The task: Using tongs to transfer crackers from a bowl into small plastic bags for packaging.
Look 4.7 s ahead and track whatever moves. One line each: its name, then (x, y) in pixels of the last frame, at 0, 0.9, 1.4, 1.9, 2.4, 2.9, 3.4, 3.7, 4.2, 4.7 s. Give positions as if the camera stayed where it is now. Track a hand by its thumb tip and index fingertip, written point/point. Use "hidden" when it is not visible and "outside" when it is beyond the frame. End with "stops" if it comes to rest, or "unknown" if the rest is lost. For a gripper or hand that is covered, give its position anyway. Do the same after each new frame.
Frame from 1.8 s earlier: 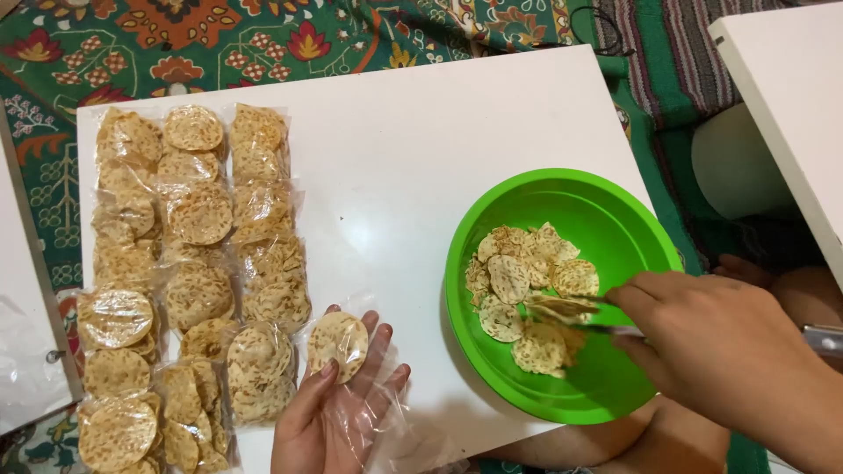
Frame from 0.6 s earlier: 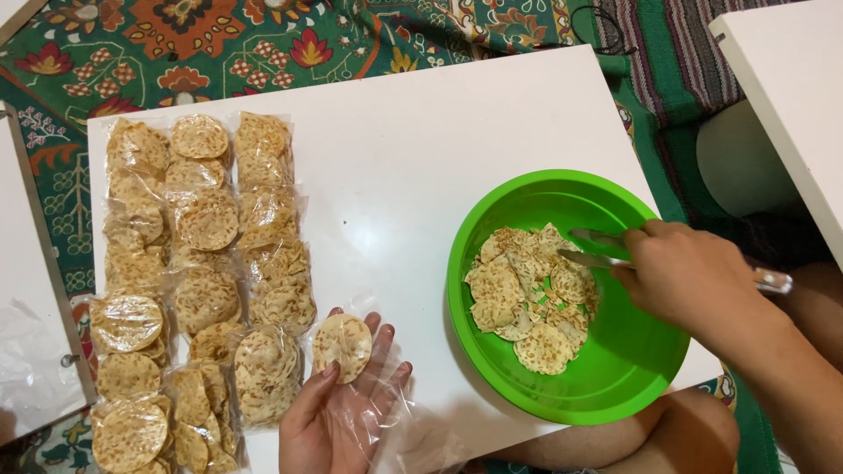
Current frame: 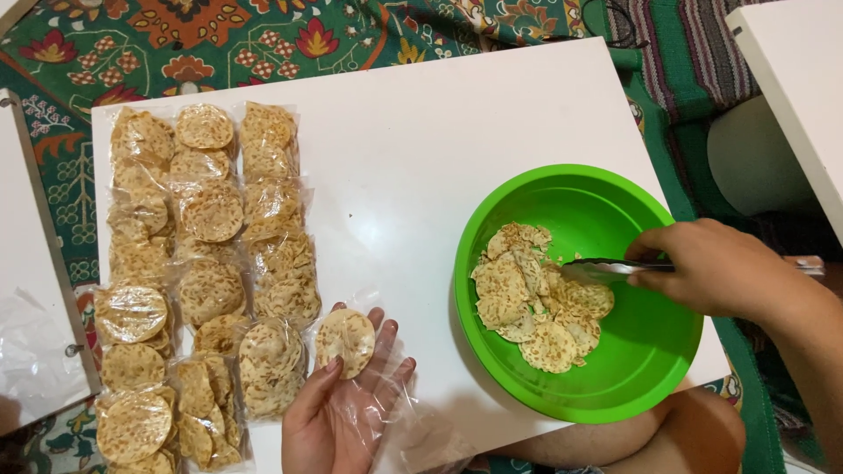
metal tongs: (639, 267) (681, 243) (534, 442) (475, 441) (437, 395) (444, 409) (658, 344) (609, 324) (617, 324) (601, 377)
clear plastic bag with a few crackers: (371, 384) (371, 381) (371, 380) (386, 378) (410, 367) (421, 373) (402, 370) (399, 367) (396, 367) (387, 369)
broken half-round cracker: hidden (611, 223) (472, 426) (417, 415) (399, 339) (412, 350) (379, 341) (378, 338) (373, 340) (361, 341)
left hand: (336, 366)/(352, 315) (327, 373)/(347, 319) (311, 372)/(306, 383) (358, 374)/(339, 307) (394, 354)/(386, 306) (397, 355)/(404, 316) (365, 351)/(367, 311) (365, 350)/(367, 310) (360, 355)/(364, 311) (344, 356)/(364, 310)
right hand: (646, 281)/(645, 265) (714, 277)/(711, 254) outside/(567, 447) outside/(495, 459) (453, 444)/(454, 424) (462, 460)/(458, 432) (664, 385)/(675, 333) (612, 348)/(641, 327) (622, 343)/(637, 338) (641, 424)/(626, 399)

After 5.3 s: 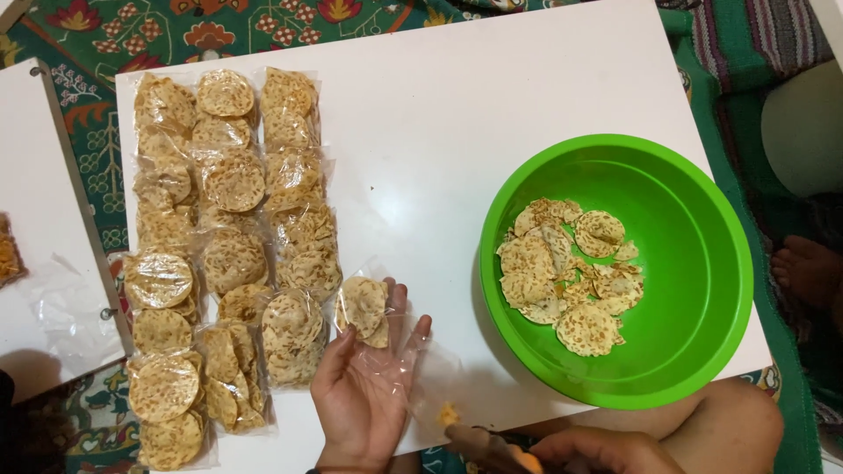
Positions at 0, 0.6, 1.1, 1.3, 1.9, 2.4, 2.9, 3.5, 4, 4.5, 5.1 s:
metal tongs: (507, 456) (468, 410) (484, 402) (573, 420) (680, 276) (606, 445) (489, 451) (539, 439) (480, 407) (474, 383) (484, 409)
clear plastic bag with a few crackers: (395, 349) (416, 346) (421, 350) (394, 344) (411, 351) (396, 344) (399, 344) (390, 339) (414, 342) (423, 337) (417, 352)
small cracker fragment: (449, 416) (418, 349) (420, 358) (381, 343) (395, 349) (386, 341) (398, 339) (375, 332) (408, 342) hidden hidden
small cracker fragment: hidden hidden hidden hidden hidden (518, 415) (429, 411) (471, 392) (437, 354) (434, 324) (425, 343)
left hand: (353, 334)/(367, 296) (384, 341)/(390, 280) (387, 336)/(385, 283) (343, 329)/(358, 282) (360, 337)/(383, 293) (349, 338)/(364, 294) (364, 341)/(376, 283) (344, 332)/(362, 276) (374, 343)/(380, 286) (419, 343)/(379, 290) (412, 354)/(393, 305)
right hand: outside/(532, 458) (497, 455)/(485, 426) (514, 455)/(511, 424) (594, 459)/(605, 411) (688, 304)/(703, 277) outside/(620, 433) outside/(516, 451) outside/(558, 441) (503, 450)/(499, 421) (482, 426)/(492, 393) (496, 453)/(504, 397)

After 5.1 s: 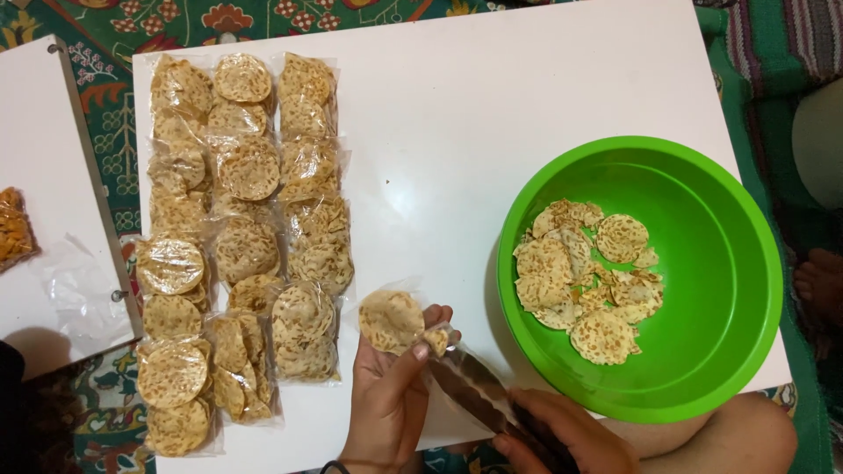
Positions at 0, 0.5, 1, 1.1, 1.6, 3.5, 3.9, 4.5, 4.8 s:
metal tongs: (494, 408) (487, 403) (554, 450) (592, 449) (678, 330) hidden (558, 435) (705, 388) (589, 451)
clear plastic bag with a few crackers: (428, 349) (421, 360) (421, 356) (420, 353) (425, 350) (412, 358) (403, 362) (413, 365) (417, 362)
small cracker fragment: (436, 340) (428, 349) (424, 343) (419, 337) (425, 339) (425, 341) (417, 347) (414, 342) (414, 340)
whole round cracker: hidden hidden hidden hidden hidden hidden (508, 394) (645, 302) (649, 305)
left hand: (424, 351)/(405, 300) (381, 340)/(390, 287) (370, 322)/(389, 273) (368, 321)/(384, 271) (411, 351)/(379, 272) (432, 374)/(346, 275) (427, 389)/(329, 283) (398, 363)/(341, 280) (396, 360)/(343, 278)
right hand: (505, 454)/(515, 398) (513, 454)/(511, 417) outside/(616, 458) outside/(672, 438) (692, 363)/(707, 332) unknown

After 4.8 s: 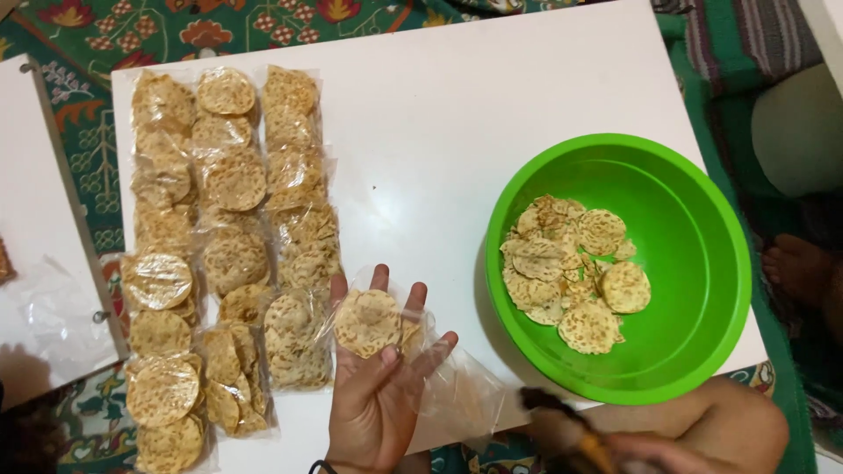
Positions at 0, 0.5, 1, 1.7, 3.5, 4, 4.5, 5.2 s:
metal tongs: (580, 441) (547, 439) (550, 434) (608, 439) hidden hidden (536, 460) (679, 379)
clear plastic bag with a few crackers: (415, 355) (418, 357) (420, 356) (424, 339) (435, 353) stops
small cracker fragment: (411, 334) (421, 336) (425, 342) (423, 325) (439, 332) (436, 328) (437, 330) (439, 339)
left hand: (395, 354)/(339, 279) (412, 362)/(345, 275) (419, 368)/(346, 277) (379, 334)/(354, 268) (377, 316)/(375, 262) (372, 311)/(366, 257) (369, 308)/(369, 258) (373, 311)/(374, 262)
right hand: (639, 439)/(635, 430) outside/(583, 442) outside/(580, 439) (662, 469)/(636, 437) unknown

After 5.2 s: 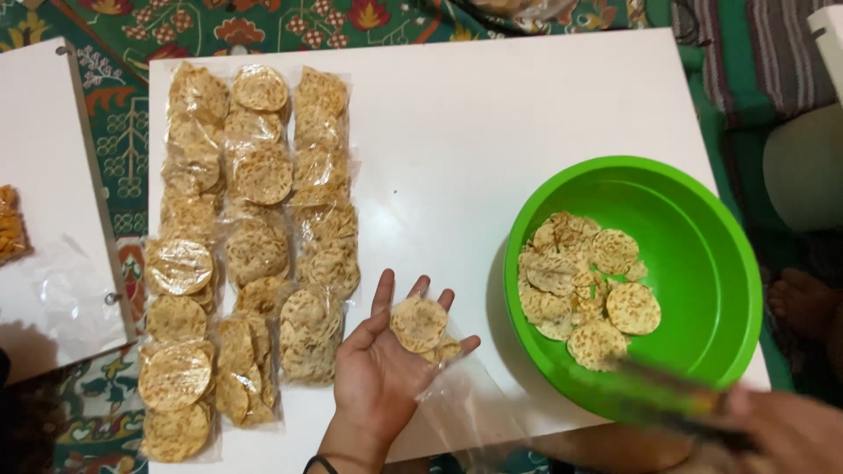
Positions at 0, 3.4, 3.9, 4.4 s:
metal tongs: (678, 406) (491, 426) (501, 416) (509, 408)
clear plastic bag with a few crackers: (445, 366) (448, 349) (461, 338) (471, 338)
oval speckled cracker: (551, 273) (444, 382) (458, 352) (459, 331)
left hand: (385, 318)/(388, 271) (434, 345)/(415, 270) (481, 372)/(456, 296) (473, 356)/(469, 303)
right hand: (713, 420)/(730, 387) (512, 462)/(495, 440) (517, 459)/(517, 428) (525, 452)/(530, 422)

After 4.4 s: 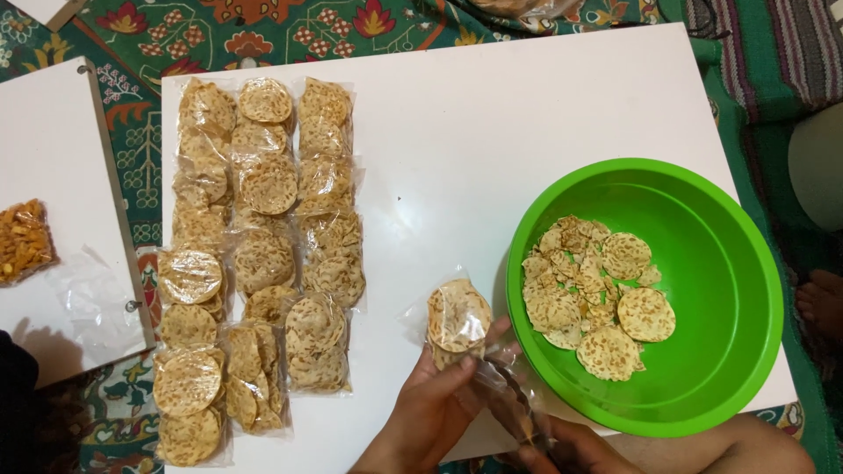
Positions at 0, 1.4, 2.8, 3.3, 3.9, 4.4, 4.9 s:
metal tongs: (518, 411) (537, 423) (622, 280) (667, 311) (589, 410) (536, 401) (565, 383)
clear plastic bag with a few crackers: (470, 342) (464, 362) (436, 357) (437, 346) (440, 345) (451, 344) (460, 339)
broken cracker pieces: hidden hidden (565, 270) (599, 280) (524, 380) (473, 362) (471, 340)
left hand: (471, 361)/(469, 306) (444, 344)/(446, 305) (396, 334)/(413, 297) (378, 325)/(398, 291) (385, 337)/(398, 292) (412, 344)/(411, 280) (430, 335)/(439, 294)
right hand: (533, 457)/(539, 426) (542, 451)/(557, 413) (636, 303)/(626, 270) (706, 344)/(686, 323) (643, 447)/(610, 427) (565, 445)/(552, 416) (589, 426)/(579, 398)

